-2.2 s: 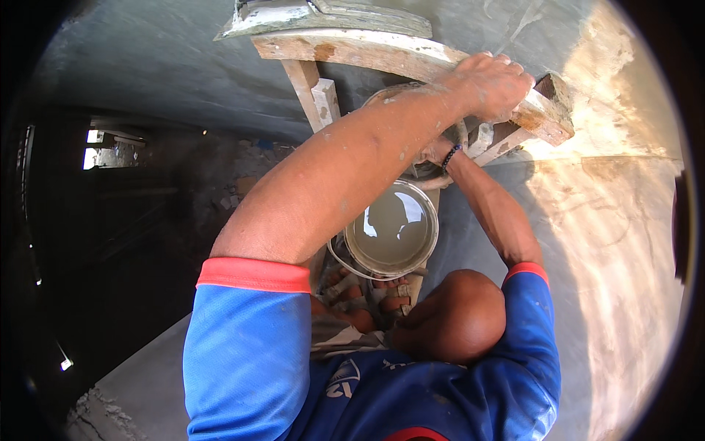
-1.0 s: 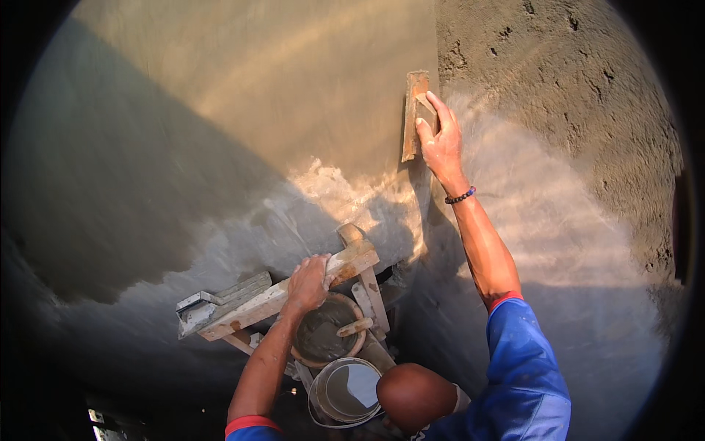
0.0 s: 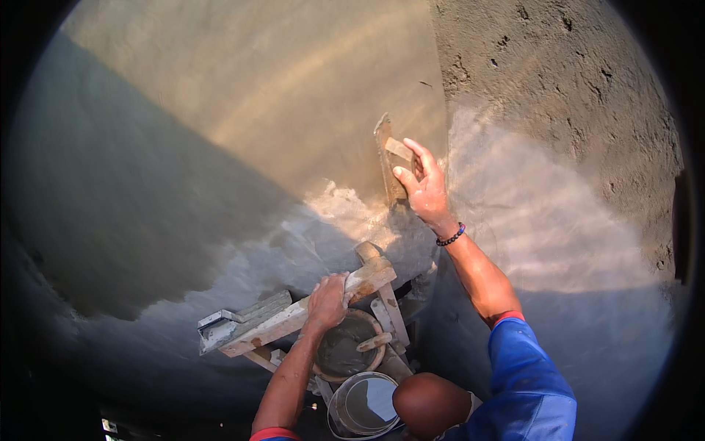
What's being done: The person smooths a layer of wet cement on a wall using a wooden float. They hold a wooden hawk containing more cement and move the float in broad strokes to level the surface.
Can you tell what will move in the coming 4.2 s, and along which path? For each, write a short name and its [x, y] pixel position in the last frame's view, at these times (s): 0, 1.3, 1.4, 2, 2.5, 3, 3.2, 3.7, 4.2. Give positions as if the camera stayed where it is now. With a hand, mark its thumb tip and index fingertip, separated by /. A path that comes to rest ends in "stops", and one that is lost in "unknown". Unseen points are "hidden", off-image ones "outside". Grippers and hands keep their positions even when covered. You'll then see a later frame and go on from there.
orange-brown plastering float with wooden handle: [391, 160] [404, 118] [430, 70] [415, 41] [388, 124] [410, 129] [318, 164] [291, 20] outside
right hand: [399, 165]/[406, 138] [409, 125]/[411, 100] [437, 70]/[443, 51] [419, 42]/[419, 20] [394, 134]/[391, 111] [411, 132]/[416, 111] [338, 148]/[336, 123] [291, 30]/[287, 6] outside

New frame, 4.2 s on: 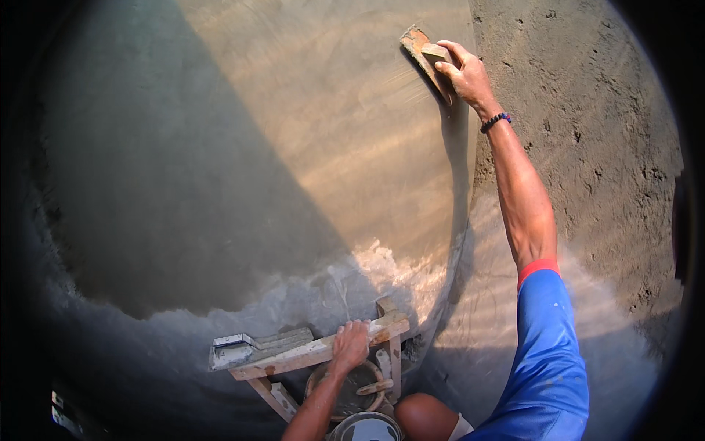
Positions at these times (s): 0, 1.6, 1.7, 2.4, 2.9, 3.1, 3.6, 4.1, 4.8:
orange-brown plastering float with wooden handle: [430, 63] [362, 148] [387, 123] [460, 148] [461, 23] [455, 83] [450, 269] [464, 40] outside
right hand: [435, 68]/[435, 49] [372, 141]/[375, 111] [394, 115]/[398, 89] [463, 147]/[466, 131] [467, 15]/[467, 6] [460, 76]/[462, 61] [456, 264]/[461, 247] [461, 38]/[476, 33] outside

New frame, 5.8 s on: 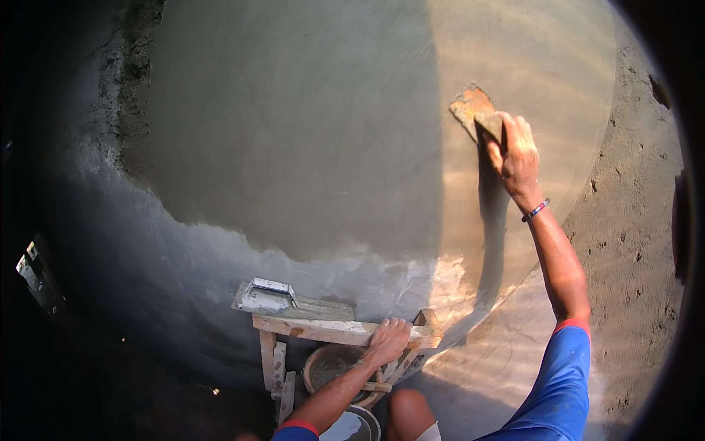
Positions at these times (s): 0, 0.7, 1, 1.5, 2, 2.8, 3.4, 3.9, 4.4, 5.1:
orange-brown plastering float with wooden handle: [481, 121] [483, 144] [395, 109] [452, 85] [394, 30] outside [447, 75] [435, 29] [393, 173] [478, 66]
left hand: [397, 337]/[402, 325] [400, 337]/[403, 332] [390, 335]/[396, 326] [399, 337]/[405, 329] [405, 334]/[408, 329] [404, 334]/[405, 329] [401, 338]/[401, 328] [409, 343]/[398, 330] stops
right hand: [471, 145]/[473, 122] [486, 155]/[493, 132] [424, 109]/[431, 84] [449, 102]/[453, 75] [403, 59]/[409, 37] outside [464, 87]/[468, 61] [458, 51]/[463, 29] [417, 172]/[407, 145] [493, 93]/[505, 75]

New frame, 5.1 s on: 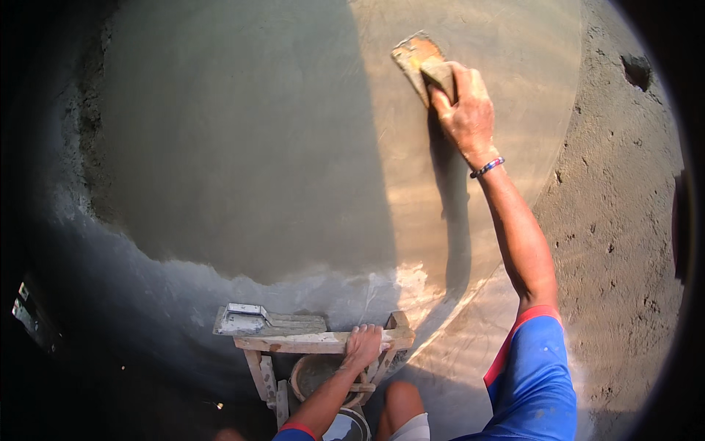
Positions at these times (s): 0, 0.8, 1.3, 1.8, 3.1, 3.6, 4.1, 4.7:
orange-brown plastering float with wooden handle: [428, 72] [493, 2] outside [267, 34] [326, 67] [292, 70] [337, 81] [403, 35]
right hand: [447, 99]/[459, 77] outside outside [294, 47]/[303, 29] [335, 86]/[335, 57] [310, 89]/[318, 72] [365, 77]/[346, 55] [405, 49]/[388, 21]

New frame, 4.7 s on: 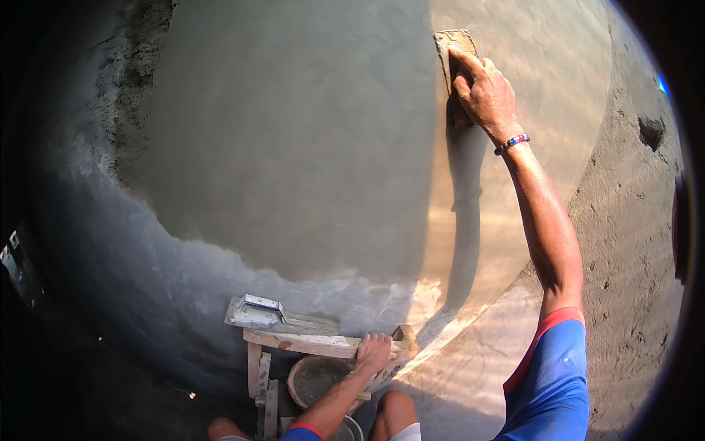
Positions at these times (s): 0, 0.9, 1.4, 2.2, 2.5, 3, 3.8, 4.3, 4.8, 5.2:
orange-brown plastering float with wooden handle: [460, 75] [486, 104] [513, 69] [462, 118] [531, 62] [519, 97] [507, 128] [504, 70] [444, 166] [505, 200]
right hand: [460, 87]/[450, 59] [485, 110]/[470, 81] [512, 74]/[506, 50] [463, 119]/[456, 88] [523, 51]/[518, 31] [517, 97]/[515, 74] [504, 147]/[500, 125] [504, 83]/[501, 60] [456, 174]/[453, 149] [509, 194]/[518, 176]

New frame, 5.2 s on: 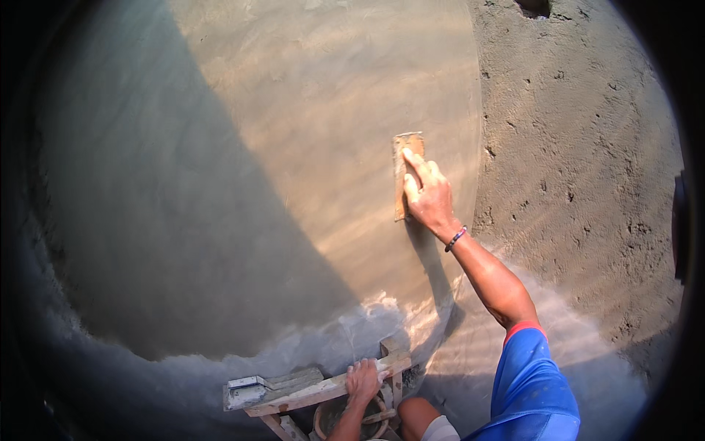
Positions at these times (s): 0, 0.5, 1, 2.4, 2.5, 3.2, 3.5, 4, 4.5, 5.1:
orange-brown plastering float with wooden handle: [410, 176] [458, 164] [466, 137] [352, 83] [378, 61] [467, 92] [403, 191] [381, 134] [309, 137] [307, 64]
right hand: [411, 168]/[410, 144] [459, 157]/[463, 138] [467, 133]/[468, 115] [379, 80]/[366, 57] [382, 57]/[371, 35] [468, 80]/[469, 65] [403, 196]/[398, 169] [382, 136]/[369, 111] [317, 146]/[293, 126] [313, 66]/[299, 49]

